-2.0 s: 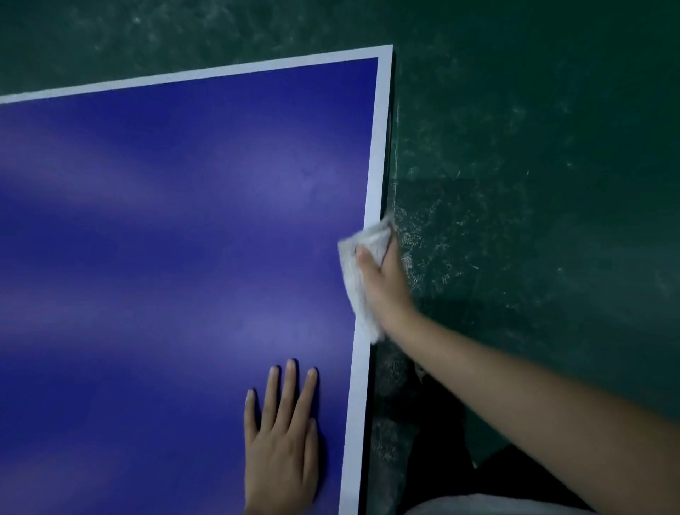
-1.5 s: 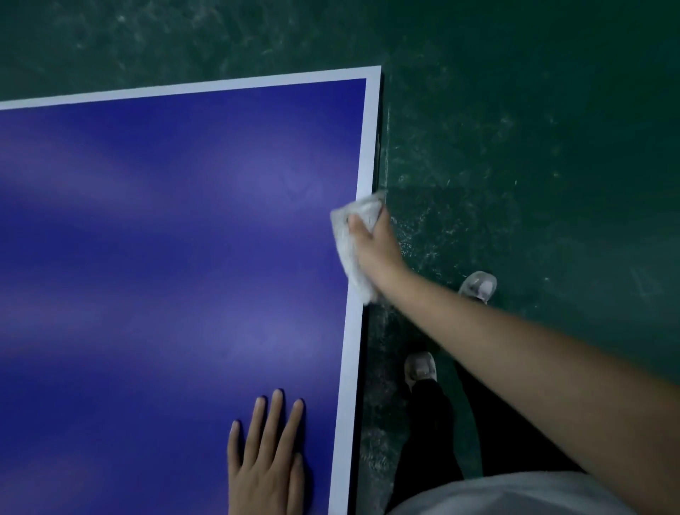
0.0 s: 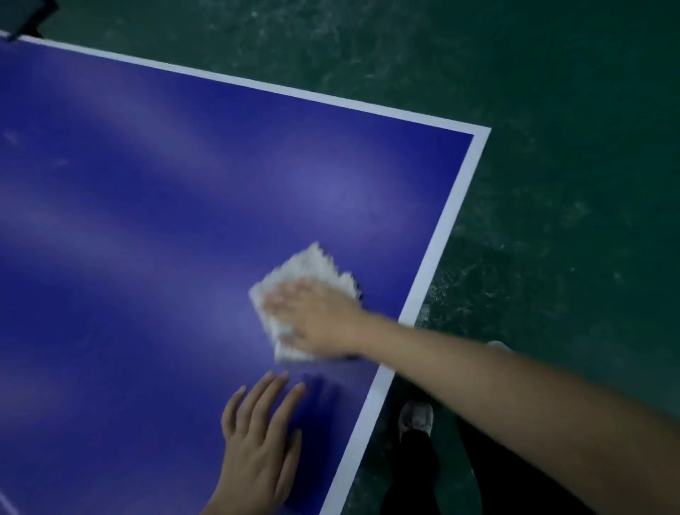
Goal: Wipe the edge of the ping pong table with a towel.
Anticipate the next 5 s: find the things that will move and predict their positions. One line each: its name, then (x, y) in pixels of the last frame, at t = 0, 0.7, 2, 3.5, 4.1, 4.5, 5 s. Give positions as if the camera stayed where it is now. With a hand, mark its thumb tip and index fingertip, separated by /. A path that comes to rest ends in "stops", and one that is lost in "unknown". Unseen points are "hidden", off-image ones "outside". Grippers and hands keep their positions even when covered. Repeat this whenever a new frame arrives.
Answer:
white towel: (305, 299) (400, 326) (478, 131) (418, 115) (356, 112) (248, 103) (306, 102)
left hand: (292, 414)/(300, 372) (400, 198)/(398, 174) (320, 110)/(293, 110) (323, 109)/(297, 105) (324, 116)/(299, 111) (321, 113)/(299, 116) (316, 101)/(294, 101)
right hand: (280, 332)/(263, 294) (393, 302)/(428, 282) (461, 116)/(449, 113) (396, 119)/(375, 106) (331, 105)/(318, 113) (229, 88)/(226, 88) (287, 104)/(277, 98)

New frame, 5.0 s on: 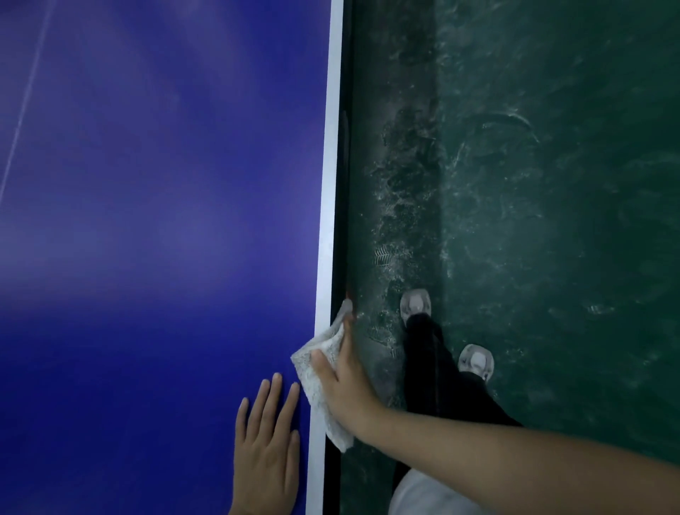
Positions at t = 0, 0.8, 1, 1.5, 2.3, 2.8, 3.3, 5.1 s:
white towel: (325, 374) (328, 209) (332, 147) (328, 118) (343, 25) outside outside hidden
left hand: (294, 419)/(297, 374) (297, 75)/(297, 63) (296, 28)/(297, 13) (303, 12)/outside (303, 14)/outside outside outside unknown
right hand: (312, 346)/(345, 304) (317, 195)/(349, 162) (323, 124)/(352, 97) (321, 102)/(349, 78) outside outside outside unknown

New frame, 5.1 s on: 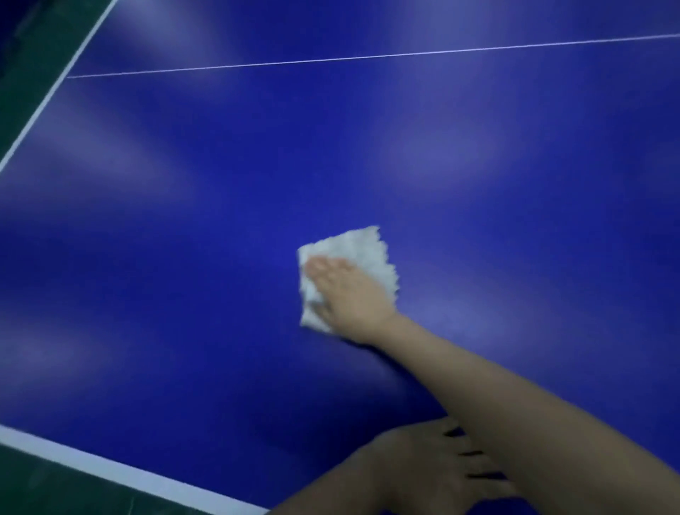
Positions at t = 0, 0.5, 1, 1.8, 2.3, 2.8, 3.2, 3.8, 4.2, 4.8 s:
white towel: hidden (624, 388) outside outside outside outside outside outside outside outside

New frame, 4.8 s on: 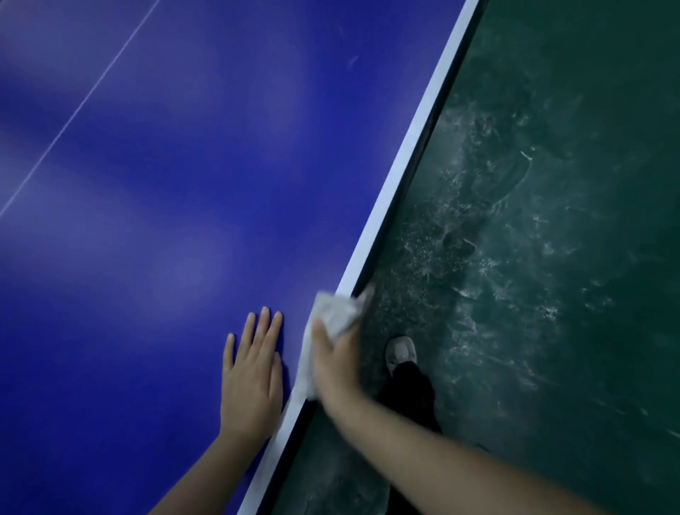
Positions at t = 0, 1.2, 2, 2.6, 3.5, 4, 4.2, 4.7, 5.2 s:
white towel: (331, 336) (411, 131) (438, 85) (455, 33) (445, 8) (440, 72) (459, 26) (472, 3) outside
left hand: (272, 352)/(273, 312) (291, 337)/(303, 289) (349, 101)/(335, 83) (353, 99)/(331, 85) (358, 85)/(332, 64) (368, 91)/(339, 89) (389, 60)/(366, 52) outside outside
right hand: (313, 316)/(363, 284) (380, 121)/(409, 95) (435, 61)/(447, 61) (445, 11)/outside (407, 10)/outside (436, 46)/(467, 43) outside/(485, 0) outside outside

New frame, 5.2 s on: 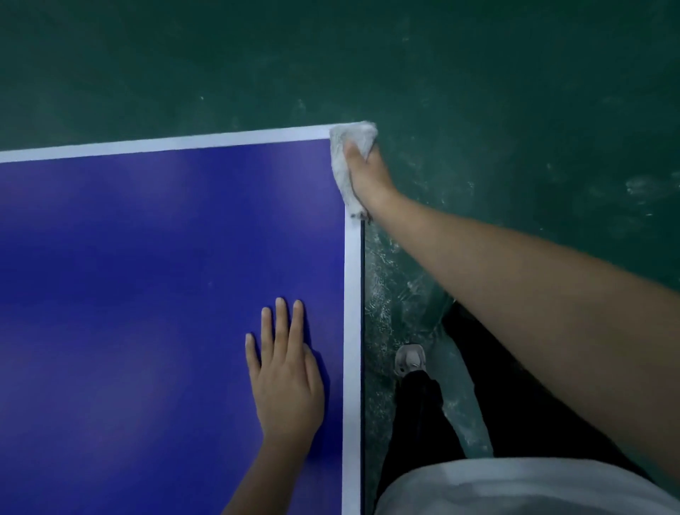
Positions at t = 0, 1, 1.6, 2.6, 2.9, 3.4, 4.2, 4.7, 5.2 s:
white towel: (353, 165) (309, 140) (197, 306) (216, 147) (280, 148) (91, 176) outside (44, 169) outside
left hand: (300, 345)/(291, 303) (306, 273)/(288, 240) (319, 279)/(302, 253) (317, 268)/(289, 248) (290, 246)/(259, 226) (51, 190)/(22, 201) (16, 188)/outside (15, 185)/outside (41, 183)/outside
right hand: (346, 141)/(351, 140) (279, 177)/(264, 140) (202, 358)/(158, 350) (190, 165)/(169, 135) (261, 160)/(249, 154) (73, 171)/(72, 161) outside (8, 173)/(13, 165) outside

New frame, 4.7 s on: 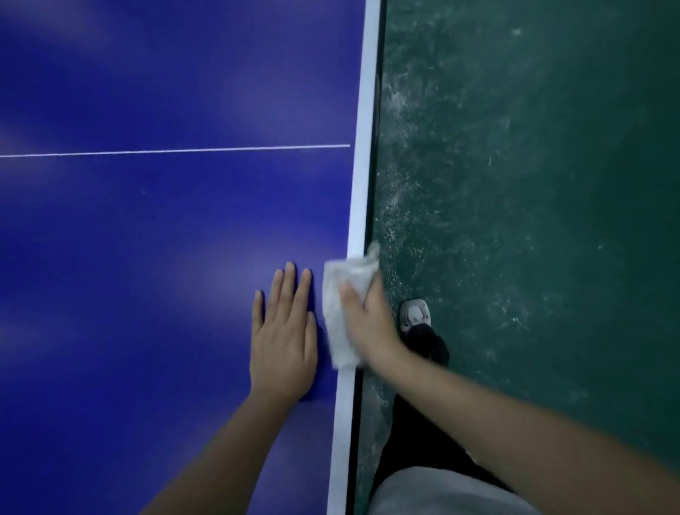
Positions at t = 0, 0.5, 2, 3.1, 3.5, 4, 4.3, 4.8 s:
white towel: (350, 306) (308, 206) (362, 144) outside outside outside outside outside
left hand: (306, 311)/(302, 270) (317, 328)/(321, 277) (339, 280)/(341, 238) outside outside outside outside outside
right hand: (337, 275)/(371, 242) (277, 245)/(264, 205) (348, 117)/(368, 104) outside outside outside outside outside

